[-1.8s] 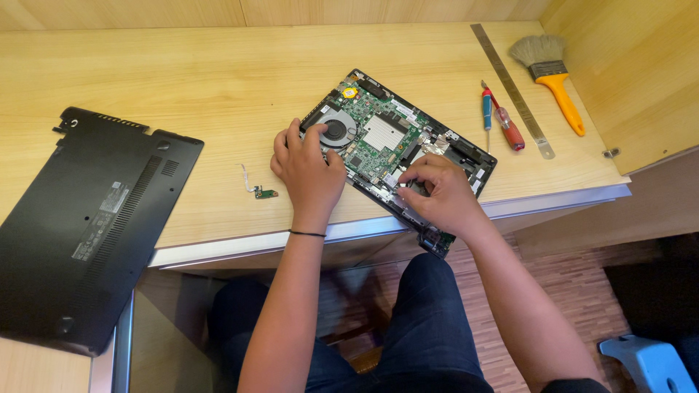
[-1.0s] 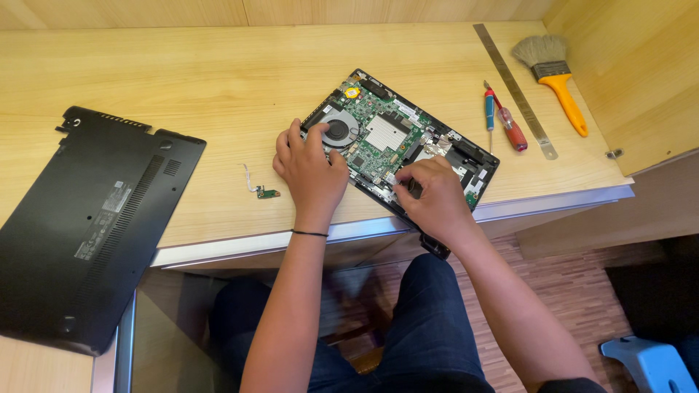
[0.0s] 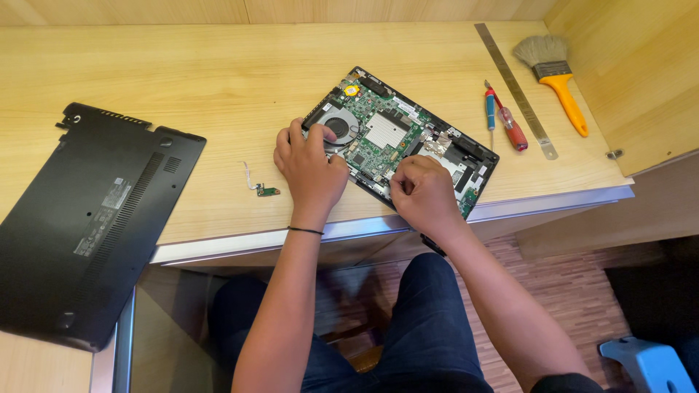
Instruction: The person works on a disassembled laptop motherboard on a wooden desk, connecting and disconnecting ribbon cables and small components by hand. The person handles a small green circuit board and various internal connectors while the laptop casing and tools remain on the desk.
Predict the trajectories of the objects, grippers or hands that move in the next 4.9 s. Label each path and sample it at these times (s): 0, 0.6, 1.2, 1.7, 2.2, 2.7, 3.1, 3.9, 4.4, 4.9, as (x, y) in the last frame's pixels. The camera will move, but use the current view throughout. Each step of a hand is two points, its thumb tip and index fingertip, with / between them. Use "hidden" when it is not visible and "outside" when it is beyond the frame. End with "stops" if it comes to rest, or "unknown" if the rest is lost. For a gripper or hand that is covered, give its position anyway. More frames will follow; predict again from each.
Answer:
left hand: (331, 162)/(330, 144) (328, 160)/(322, 122) (334, 161)/(331, 125) (326, 161)/(324, 123) (328, 158)/(324, 124) (327, 159)/(321, 125) (327, 163)/(323, 125) (329, 163)/(325, 125) (380, 187)/(399, 178) (383, 192)/(402, 183)
right hand: (395, 181)/(395, 185) (402, 188)/(406, 179) (400, 187)/(407, 180) (403, 185)/(405, 171) (400, 187)/(393, 175) (399, 181)/(398, 184) (398, 180)/(397, 186) (402, 183)/(400, 183) (484, 165)/(479, 159) (486, 166)/(484, 158)

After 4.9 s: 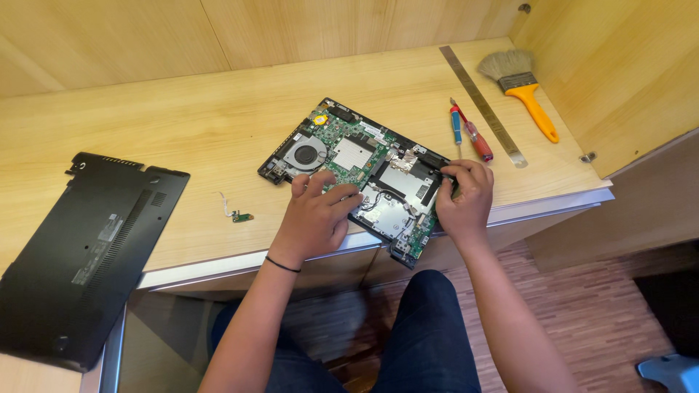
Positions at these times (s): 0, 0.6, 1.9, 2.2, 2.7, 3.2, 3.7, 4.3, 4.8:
open laptop with exposed motherboard: (365, 176) (346, 184) (331, 186) stops
small green circuit board with ribbon cable: (241, 217) (241, 217) (241, 217) (241, 217) (241, 217) (240, 218) (254, 232) (319, 264) (316, 261)
red-handled screwdriver: (473, 133) (473, 133) (494, 124) (495, 127) (490, 130) (485, 133) (481, 136) (478, 140) (471, 147)
left hand: (340, 213)/(358, 203) (326, 228)/(334, 205) (312, 240)/(307, 206) (308, 234)/(307, 209) (238, 227)/(234, 202) (239, 225)/(233, 216) (255, 243)/(248, 229) (315, 274)/(309, 261) (317, 271)/(310, 258)
right hand: (445, 181)/(442, 174) (440, 190)/(427, 191) (508, 143)/(502, 136) (509, 144)/(503, 135) (503, 144)/(500, 138) (501, 142)/(499, 139) (493, 152)/(496, 140) (493, 155)/(496, 138) (474, 179)/(461, 174)

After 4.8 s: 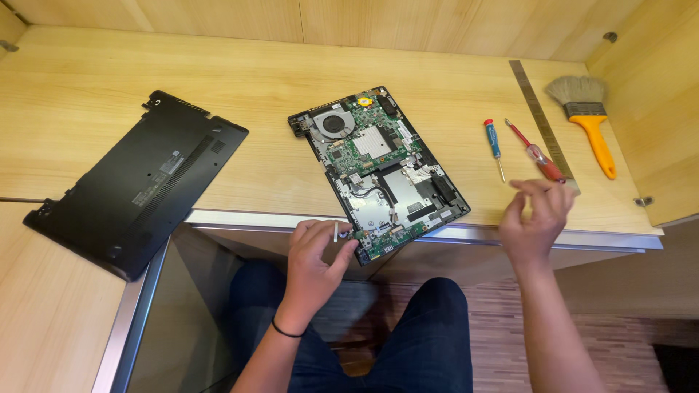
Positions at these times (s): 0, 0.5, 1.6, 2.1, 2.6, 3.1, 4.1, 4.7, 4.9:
small green circuit board with ribbon cable: (354, 235) (372, 266) (381, 279) (380, 284) (378, 286) (379, 290) (307, 292) (333, 254) (347, 244)
left hand: (355, 242)/(351, 230) (374, 273)/(373, 258) (358, 267)/(364, 246) (375, 290)/(380, 269) (371, 291)/(377, 269) (368, 289)/(373, 278) (299, 295)/(301, 297) (325, 260)/(325, 258) (345, 250)/(347, 248)
right hand: (524, 192)/(513, 185) (380, 273)/(378, 266) (390, 288)/(396, 285) (387, 292)/(395, 280) (392, 293)/(394, 282) (401, 291)/(398, 293) (398, 334)/(392, 329) stops

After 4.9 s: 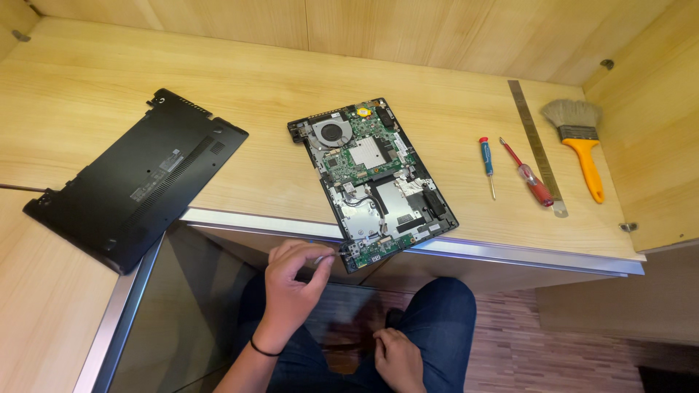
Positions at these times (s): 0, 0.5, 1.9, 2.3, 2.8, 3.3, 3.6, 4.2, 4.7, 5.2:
open laptop with exposed motherboard: (374, 180) (374, 180) (371, 180) (355, 171) (349, 164) stops
small green circuit board with ribbon cable: (331, 254) (336, 268) (445, 252) (432, 179) (423, 171) (417, 174) stops
left hand: (330, 258)/(332, 257) (339, 269)/(340, 271) (357, 273)/(351, 239) (302, 255)/(310, 219) (316, 241)/(320, 215) (373, 236)/(354, 205) (327, 238)/(309, 201) (315, 220)/(307, 211) stops
right hand: (380, 342)/(374, 340) (381, 344)/(374, 339) (449, 260)/(453, 253) (434, 183)/(438, 176) (426, 176)/(428, 168) (421, 178)/(422, 169) (420, 179)/(422, 169) (420, 184)/(418, 166) (418, 183)/(422, 162) (413, 183)/(420, 162)

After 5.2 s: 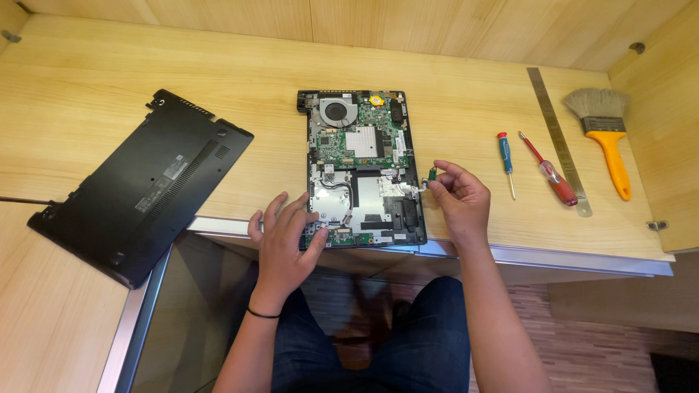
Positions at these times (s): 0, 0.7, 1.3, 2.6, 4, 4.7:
open laptop with exposed motherboard: (362, 166) (362, 166) (362, 166) (387, 187) (399, 182) (399, 182)
small green circuit board with ribbon cable: (431, 175) (438, 175) (437, 174) (439, 180) (369, 187) (366, 191)
left hand: (327, 231)/(318, 221) (323, 229)/(316, 221) (323, 230)/(316, 220) (375, 291)/(374, 265) (357, 203)/(360, 191) (361, 204)/(364, 189)
right hand: (430, 185)/(437, 162) (437, 182)/(444, 161) (436, 183)/(443, 162) (441, 185)/(444, 176) (378, 193)/(374, 181) (406, 182)/(401, 173)

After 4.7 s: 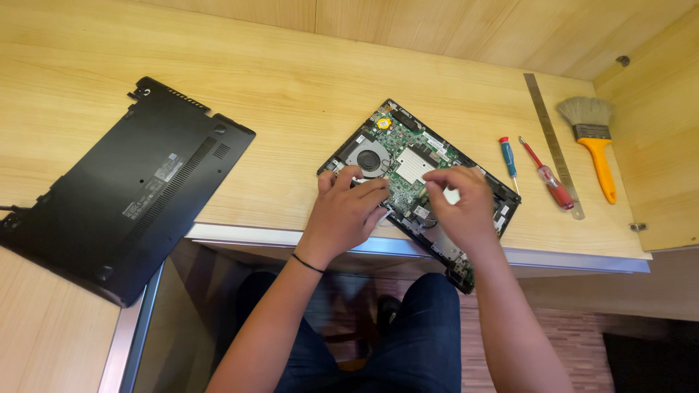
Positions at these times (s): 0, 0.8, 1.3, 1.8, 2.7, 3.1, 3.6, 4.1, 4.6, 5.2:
open laptop with exposed motherboard: (422, 190) (427, 190) (428, 189) (429, 189) (423, 199) (419, 201) (420, 202) (412, 200) (400, 189) (399, 189)
small green circuit board with ribbon cable: (388, 196) (394, 200) (366, 189) (367, 194) (365, 192) (361, 189) (358, 188) (358, 184) (339, 173) (356, 223)
left hand: (382, 210)/(386, 195) (395, 209)/(401, 195) (371, 205)/(377, 183) (371, 205)/(375, 187) (373, 198)/(372, 182) (369, 193)/(366, 177) (365, 192)/(363, 177) (363, 190)/(362, 175) (343, 179)/(335, 166) (357, 226)/(353, 212)
right hand: (427, 188)/(423, 179) (499, 225)/(495, 215) (499, 225)/(494, 217) (500, 225)/(493, 219) (483, 246)/(472, 245) (469, 259)/(459, 257) (457, 287)/(454, 282) (434, 287)/(428, 285) (404, 273)/(398, 274) (412, 274)/(395, 273)

